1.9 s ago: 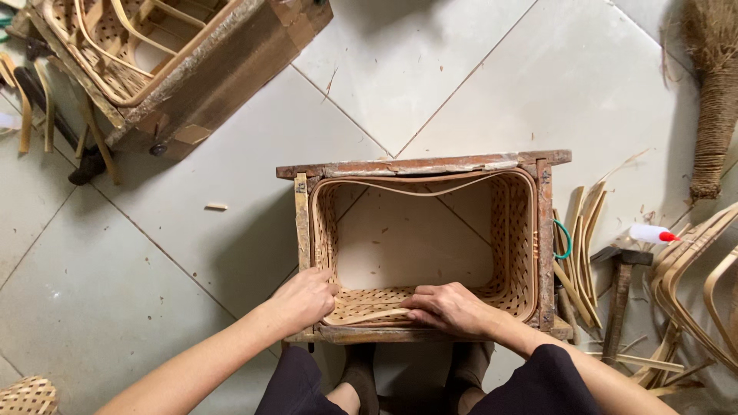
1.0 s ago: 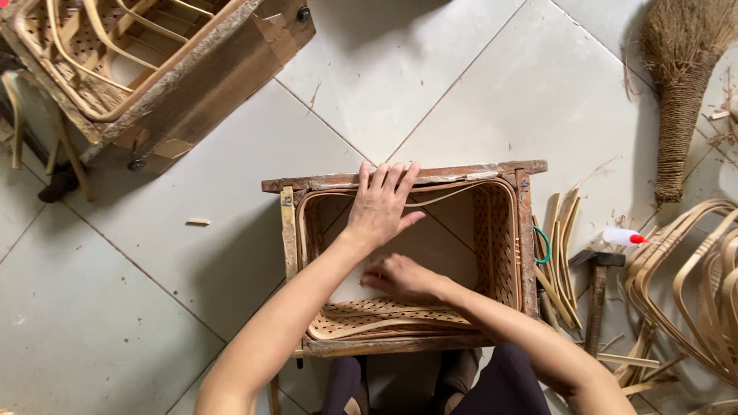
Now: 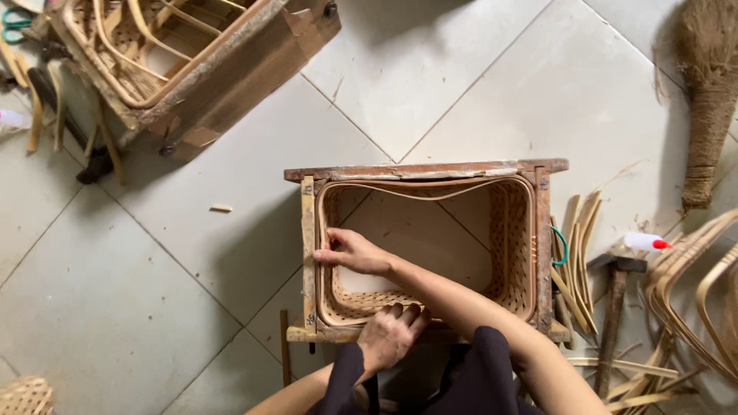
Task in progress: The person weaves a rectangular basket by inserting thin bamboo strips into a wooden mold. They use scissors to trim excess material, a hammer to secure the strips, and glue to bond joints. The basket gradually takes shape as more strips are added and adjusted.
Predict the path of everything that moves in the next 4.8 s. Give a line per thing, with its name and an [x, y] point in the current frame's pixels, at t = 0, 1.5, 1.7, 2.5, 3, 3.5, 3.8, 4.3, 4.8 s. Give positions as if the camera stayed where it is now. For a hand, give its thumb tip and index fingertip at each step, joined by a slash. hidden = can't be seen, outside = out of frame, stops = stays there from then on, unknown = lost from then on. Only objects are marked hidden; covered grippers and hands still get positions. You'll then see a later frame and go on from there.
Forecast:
wooden mold with woven basket: [426, 250] [414, 256] [415, 254] [423, 251] [424, 250] [422, 250] [428, 251] [385, 225] [390, 219]
left hand: [417, 339]/[426, 314] [451, 200]/[448, 166] [440, 196]/[437, 193] [470, 194]/[449, 156] [475, 190]/[450, 160] [474, 192]/[449, 163] [416, 311]/[398, 249] [328, 298]/[329, 249] [425, 339]/[434, 290]
right hand: [314, 256]/[323, 254] [394, 260]/[393, 251] [509, 199]/[519, 184] [380, 257]/[369, 248] [315, 259]/[309, 256] [316, 266]/[306, 247] [493, 285]/[485, 271] [501, 348]/[497, 327] [594, 343]/[602, 335]

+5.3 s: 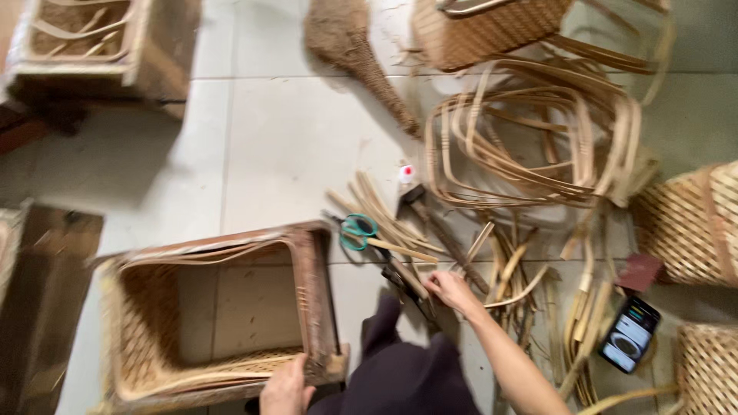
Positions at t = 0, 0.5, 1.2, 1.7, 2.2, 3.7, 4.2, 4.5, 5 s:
wooden mold with woven basket: [216, 320] [236, 338] [196, 367] [194, 360] [189, 356] [238, 330] [241, 333] [239, 338] [253, 321]
long thin bamboo strip: [427, 280] [377, 276] [198, 260] [183, 308] [196, 299] [226, 279] [227, 290] stops
long thin bamboo strip: hidden hidden hidden hidden hidden hidden [365, 208] [367, 208] [296, 162]
left hand: [313, 392]/[305, 350] [340, 342]/[331, 329] [286, 317]/[274, 291] [289, 304]/[288, 294] [285, 299]/[280, 287] [274, 267]/[276, 275] [341, 340]/[335, 326] [339, 361]/[333, 343] [340, 366]/[337, 337]
right hand: [424, 282]/[427, 281] [483, 299]/[486, 302] [175, 238]/[155, 219] [93, 322]/[106, 308] [146, 293]/[155, 282] [288, 221]/[281, 209] [333, 195]/[336, 189] [338, 183]/[340, 175] [279, 133]/[266, 116]

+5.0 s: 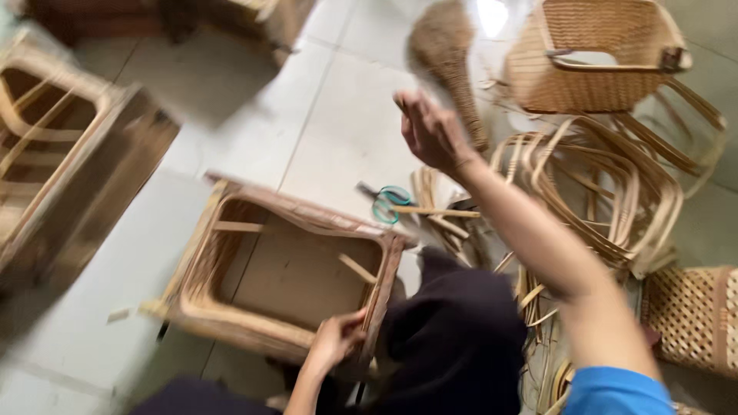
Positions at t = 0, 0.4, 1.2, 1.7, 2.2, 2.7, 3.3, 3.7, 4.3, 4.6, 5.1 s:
wooden mold with woven basket: [294, 272] [279, 279] [284, 276] [293, 265] [300, 264] [292, 263] [266, 217] [264, 215] [270, 234] [272, 227] [271, 227]
long thin bamboo strip: [404, 144] [254, 278] [261, 285] [270, 274] [284, 268] [275, 216] stops
short flat bamboo strip: [436, 211] [436, 211] [436, 211] [436, 211] [436, 211] [436, 211] [436, 211] [415, 208] [428, 207] [433, 193] [433, 193]
left hand: [361, 339]/[364, 313] [352, 302]/[352, 290] [347, 297]/[349, 300] [337, 284]/[337, 280] [338, 269]/[323, 256] [263, 320]/[252, 288] [128, 383]/[115, 368] [272, 289]/[269, 249] [303, 313]/[298, 271] [323, 284]/[319, 272] [323, 286]/[321, 271]
right hand: [405, 114]/[401, 96] [203, 257]/[213, 248] [235, 266]/[229, 253] [242, 259]/[236, 249] [264, 263]/[233, 241] [357, 366]/[339, 339] [356, 250]/[347, 225] [410, 212]/[401, 206] [428, 214]/[429, 208] [411, 204]/[413, 197] [417, 198]/[415, 191]

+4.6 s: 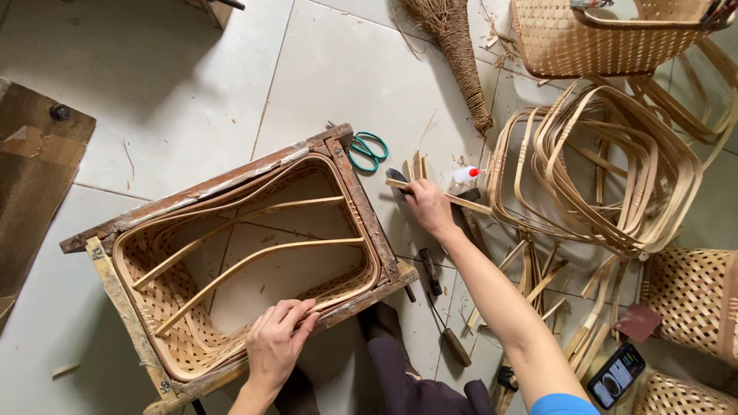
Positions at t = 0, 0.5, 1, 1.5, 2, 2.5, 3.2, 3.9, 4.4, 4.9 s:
knife with long wooden handle: [429, 219] [445, 223] [450, 280] [463, 266] [465, 286] [467, 285] [437, 324] [452, 316] [461, 317] [455, 331]
left hand: [315, 318]/[309, 303] [315, 321]/[312, 302] [318, 316]/[312, 300] [319, 313]/[310, 308] [321, 313]/[315, 295] [332, 321]/[315, 296] [331, 329]/[318, 292] [329, 329]/[318, 293] [327, 331]/[314, 293] [324, 331]/[315, 297]
right hand: [406, 197]/[408, 190] [412, 188]/[409, 180] [399, 294]/[378, 271] [390, 292]/[372, 273] [398, 295]/[371, 275] [412, 297]/[378, 277] [396, 268]/[407, 288] [402, 265]/[409, 288] [410, 270]/[410, 286] [433, 305]/[438, 290]

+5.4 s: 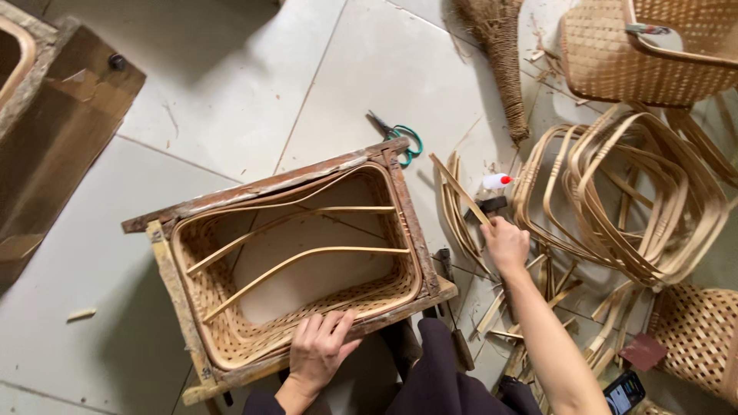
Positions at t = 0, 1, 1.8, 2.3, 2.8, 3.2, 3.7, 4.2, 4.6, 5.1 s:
short flat bamboo strip: [464, 196] [366, 248] [370, 247] [374, 249] [364, 247] [367, 242] [359, 237] stops
short thin bamboo strip: hidden hidden hidden hidden hidden hidden [445, 213] [408, 190] [334, 252] [342, 248]
left hand: [356, 344]/[351, 311] [361, 336]/[350, 309] [315, 195]/[309, 183] [315, 189]/[309, 185] [313, 185]/[305, 184] [318, 275]/[316, 259] [334, 353]/[321, 318] [337, 341]/[325, 319] [336, 345]/[324, 324] [293, 197]/[286, 181]
right hand: [479, 222]/[490, 216] [353, 171]/[347, 185] [340, 178]/[348, 178] [344, 186]/[348, 189] [341, 196]/[350, 190] [354, 200]/[357, 188] [428, 170]/[437, 168] [415, 116]/[398, 115] [326, 187]/[318, 191] [317, 191]/[325, 197]

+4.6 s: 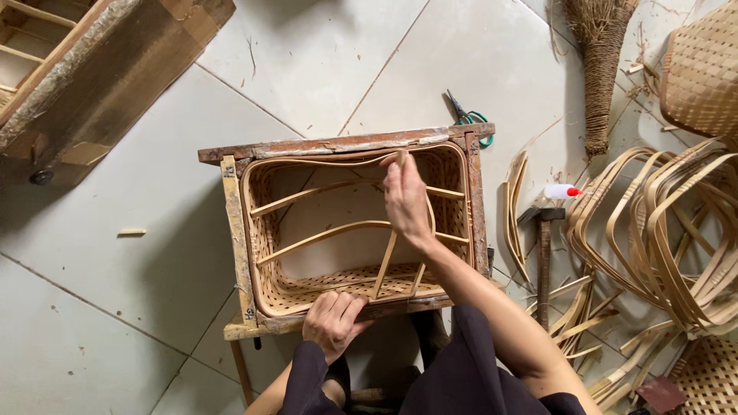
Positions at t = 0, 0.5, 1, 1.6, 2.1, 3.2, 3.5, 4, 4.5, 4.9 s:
short thin bamboo strip: hidden hidden hidden hidden hidden [432, 207] [375, 229] [378, 229] [378, 228] [370, 226]
left hand: [368, 321]/[362, 298] [359, 166]/[358, 148] [359, 160]/[354, 152] [336, 165]/[336, 153] [338, 159]/[335, 150] [348, 320]/[340, 294] [350, 320]/[336, 298] [338, 183]/[335, 163] [333, 156]/[334, 145] [335, 153]/[334, 144]
right hand: [396, 163]/[385, 166] [385, 165]/[391, 173] [378, 174]/[384, 178] [359, 162]/[357, 124] [360, 160]/[356, 127] [440, 135]/[428, 129] [374, 154]/[366, 161] [364, 159]/[364, 160] [350, 167]/[355, 168] [345, 171]/[349, 171]

